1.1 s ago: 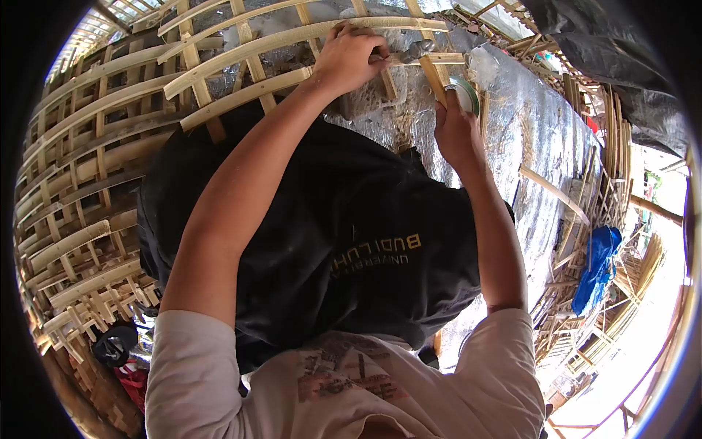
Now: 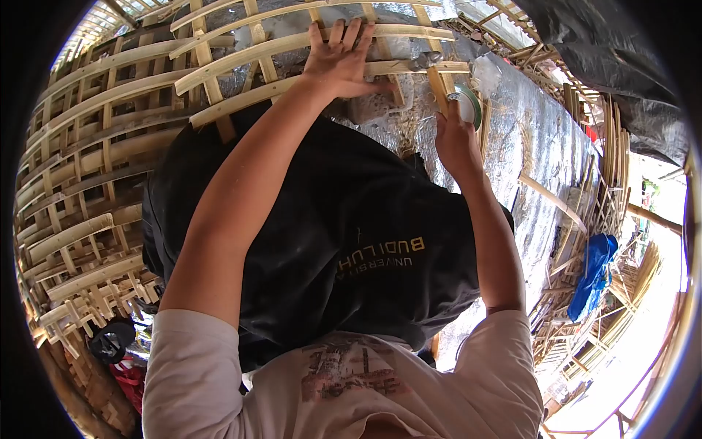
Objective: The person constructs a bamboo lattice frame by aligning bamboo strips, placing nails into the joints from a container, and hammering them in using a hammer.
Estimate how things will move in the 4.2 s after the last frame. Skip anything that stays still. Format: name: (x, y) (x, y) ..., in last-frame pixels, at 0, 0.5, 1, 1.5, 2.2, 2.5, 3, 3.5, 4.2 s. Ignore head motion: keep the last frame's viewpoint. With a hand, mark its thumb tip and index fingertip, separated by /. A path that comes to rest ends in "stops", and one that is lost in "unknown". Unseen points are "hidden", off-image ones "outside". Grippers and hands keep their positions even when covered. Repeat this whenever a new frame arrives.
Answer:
hammer with wooden handle: (439, 92) (439, 91) (457, 91) (429, 91) (434, 93) (420, 95) (457, 84) (445, 82) (441, 84)
left hand: (387, 84)/(369, 24) (378, 67)/(368, 26) (377, 66)/(372, 29) (377, 62)/(373, 28) stops
right hand: (438, 116)/(447, 107) (438, 116)/(449, 106) (450, 117)/(457, 114) (429, 114)/(438, 108) (431, 117)/(440, 114) (411, 120)/(420, 119) (442, 116)/(456, 109) (450, 104)/(456, 105) (445, 102)/(448, 100)

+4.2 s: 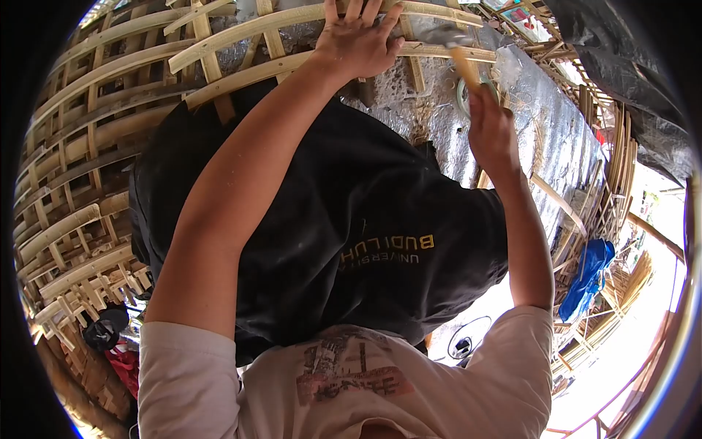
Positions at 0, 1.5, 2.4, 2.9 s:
hammer with wooden handle: (468, 75) (486, 73) (458, 74) (496, 81)

